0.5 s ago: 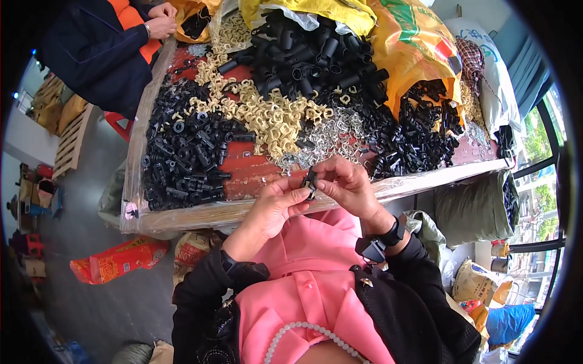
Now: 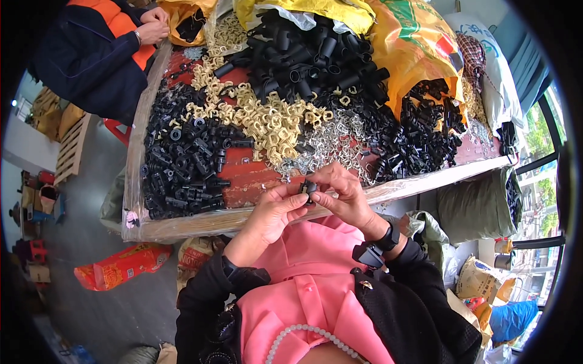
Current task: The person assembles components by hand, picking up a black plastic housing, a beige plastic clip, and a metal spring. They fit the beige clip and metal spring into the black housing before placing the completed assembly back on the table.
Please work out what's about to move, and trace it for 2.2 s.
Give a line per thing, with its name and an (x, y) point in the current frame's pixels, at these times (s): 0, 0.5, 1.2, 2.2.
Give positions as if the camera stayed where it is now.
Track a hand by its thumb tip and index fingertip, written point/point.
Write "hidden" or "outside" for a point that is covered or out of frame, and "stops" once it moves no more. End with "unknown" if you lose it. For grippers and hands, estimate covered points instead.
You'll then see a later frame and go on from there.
small black plastic housing with clip and spring: (308, 189) (310, 190) (310, 197) (278, 176)
black plastic tube housing: (348, 81) (348, 81) (348, 81) (327, 91)
left hand: (301, 194)/(303, 188) (304, 199)/(308, 192) (302, 196)/(310, 197) (275, 183)/(277, 173)
right hand: (313, 195)/(312, 179) (316, 201)/(318, 190) (305, 210)/(311, 191) (331, 104)/(334, 88)

